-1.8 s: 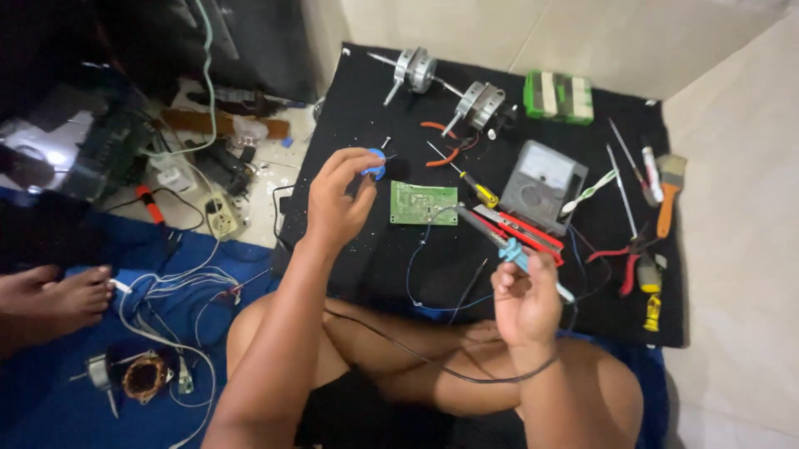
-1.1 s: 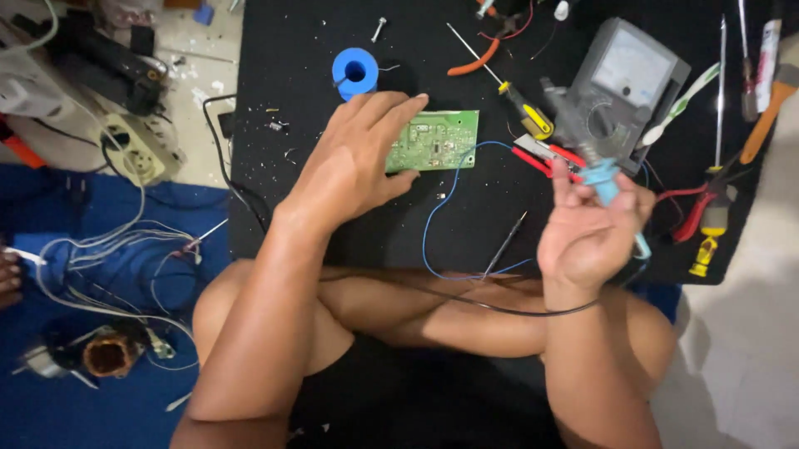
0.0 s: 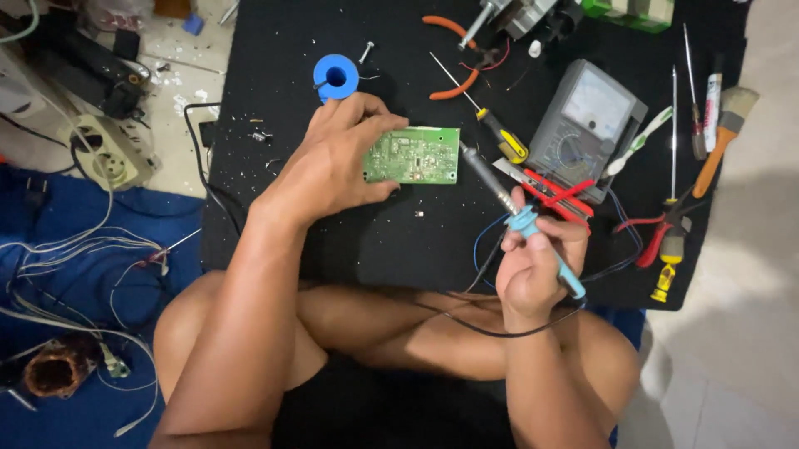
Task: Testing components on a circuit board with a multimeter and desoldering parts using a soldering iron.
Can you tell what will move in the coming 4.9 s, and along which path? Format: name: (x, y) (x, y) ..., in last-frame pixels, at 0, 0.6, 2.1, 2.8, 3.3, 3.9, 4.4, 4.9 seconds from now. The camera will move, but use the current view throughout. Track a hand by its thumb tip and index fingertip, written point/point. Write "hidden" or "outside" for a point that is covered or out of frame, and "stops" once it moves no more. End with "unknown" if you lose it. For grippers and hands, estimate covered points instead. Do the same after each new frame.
light blue soldering iron: (522, 222) (501, 224) (501, 221) (584, 229) (528, 210) (525, 209) (510, 211) (500, 213)
green circuit board: (409, 155) (411, 150) (415, 144) (412, 164) (405, 184) stops
left hand: (380, 189)/(403, 125) (387, 188)/(395, 126) (392, 187)/(398, 121) (394, 200)/(404, 143) (410, 160)/(430, 121) (414, 142)/(396, 149) (370, 140)/(398, 95) (372, 142)/(406, 108)
right hand: (537, 239)/(546, 229) (516, 236)/(524, 231) (516, 234)/(523, 231) (605, 266)/(612, 245) (561, 222)/(552, 214) (548, 231)/(552, 211) (516, 245)/(532, 223) (494, 250)/(516, 234)

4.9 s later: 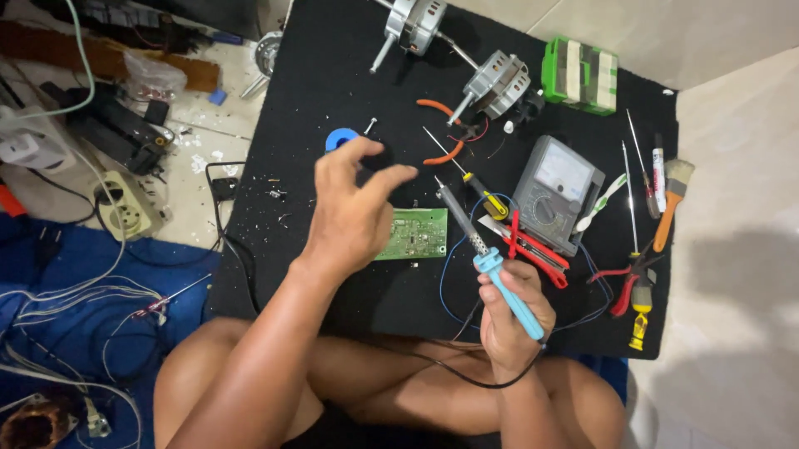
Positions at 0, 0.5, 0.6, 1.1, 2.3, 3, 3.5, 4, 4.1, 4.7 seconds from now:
light blue soldering iron: (488, 262) (476, 270) (482, 273) (508, 281) (478, 287) (471, 287) (469, 286) (469, 286) (470, 286) (475, 288)
green circuit board: (411, 234) (411, 234) (411, 234) (412, 235) (403, 215) stops
left hand: (379, 199)/(409, 173) (396, 183)/(368, 197) (390, 180)/(374, 161) (399, 267)/(415, 207) (398, 250)/(401, 187) stops
right hand: (484, 295)/(503, 281) (470, 299)/(486, 291) (480, 295)/(497, 283) (521, 299)/(526, 288) (489, 299)/(492, 290) (482, 301)/(484, 293) stops

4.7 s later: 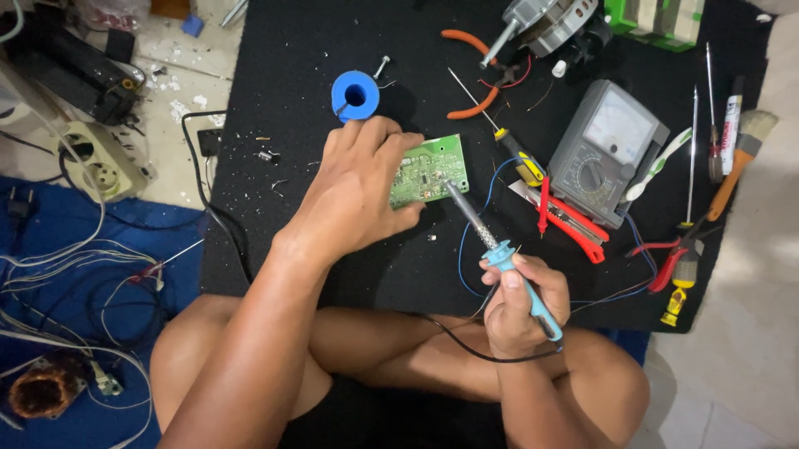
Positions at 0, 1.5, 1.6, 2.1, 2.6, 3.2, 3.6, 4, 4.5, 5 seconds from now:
light blue soldering iron: (501, 256) (493, 254) (496, 253) (496, 257) (509, 262) (566, 153) (597, 271) (510, 265) (506, 259) (506, 258)
right hand: (512, 270)/(514, 265) (505, 269)/(510, 265) (508, 269)/(512, 265) (509, 271)/(511, 267) (524, 275)/(525, 269) (640, 240)/(645, 222) (617, 301)/(622, 292) (525, 279)/(528, 270) stops

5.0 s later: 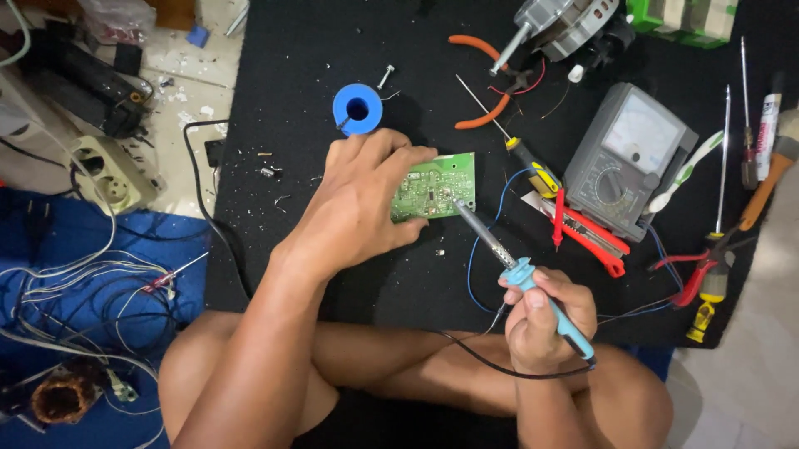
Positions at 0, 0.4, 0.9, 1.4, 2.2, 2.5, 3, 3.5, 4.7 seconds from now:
light blue soldering iron: (519, 274) (515, 272) (513, 273) (518, 272) (512, 272) (508, 271) stops
left hand: (411, 227)/(430, 153) (420, 214)/(428, 156) (411, 180)/(422, 165) (404, 149)/(409, 154) (406, 166)/(416, 160) stops
right hand: (535, 296)/(544, 285) (530, 296)/(539, 283) (529, 295)/(538, 282) (537, 290)/(537, 281) (530, 288)/(530, 280) (524, 287)/(523, 278) stops

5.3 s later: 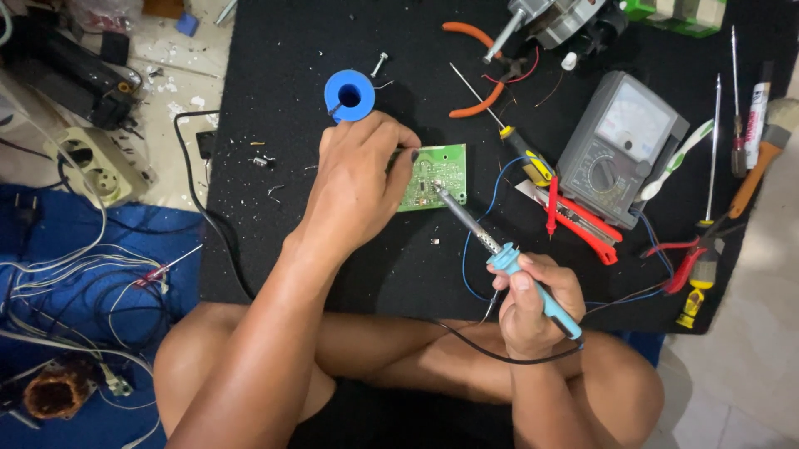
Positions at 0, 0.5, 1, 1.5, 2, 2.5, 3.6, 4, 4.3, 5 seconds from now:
light blue soldering iron: (504, 258) (504, 257) (512, 258) (518, 260) (524, 259) (560, 271) hidden hidden outside outside
left hand: (406, 155)/(417, 151) (405, 155)/(416, 150) (407, 155)/(417, 150) (406, 154)/(416, 150) (409, 152)/(419, 148) (384, 170)/(393, 163) unknown
right hand: (520, 272)/(520, 263) (520, 271)/(520, 262) (530, 272)/(530, 265) (537, 275)/(536, 266) (544, 273)/(543, 261) (572, 290)/(576, 272) (580, 337)/(651, 323) (571, 303)/(625, 284) (560, 262)/(602, 244) (545, 215)/(573, 203)

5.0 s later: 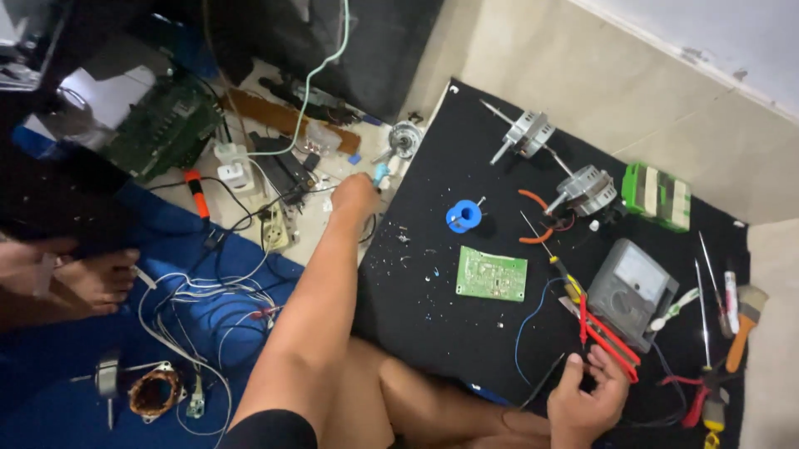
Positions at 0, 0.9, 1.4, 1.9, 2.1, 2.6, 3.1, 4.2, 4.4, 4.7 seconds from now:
red multimeter probe: (583, 317) (583, 317) (583, 317) (559, 324) (552, 321) (592, 374) (579, 378) (579, 342) (591, 344) (597, 343)
black multimeter probe: (542, 382) (542, 382) (542, 382) (536, 385) (514, 382) (478, 265) (516, 282) (553, 330) (572, 342) (595, 355)
left hand: (373, 199)/(368, 193) (455, 339)/(469, 336) (469, 390)/(482, 387) (514, 392)/(516, 383) (495, 392)/(495, 378) (460, 274)/(474, 259) (492, 291)/(499, 282) (533, 348)/(540, 344) (547, 364)/(561, 359) (522, 333)/(548, 302)
right hand: (576, 361)/(599, 355) (585, 371)/(598, 367) (565, 382)/(588, 370) (549, 336)/(563, 329) (546, 330)/(557, 326) (569, 347)/(577, 341) (559, 343)/(554, 335) (576, 345)/(568, 328) (558, 344)/(581, 328) (589, 351)/(610, 340)

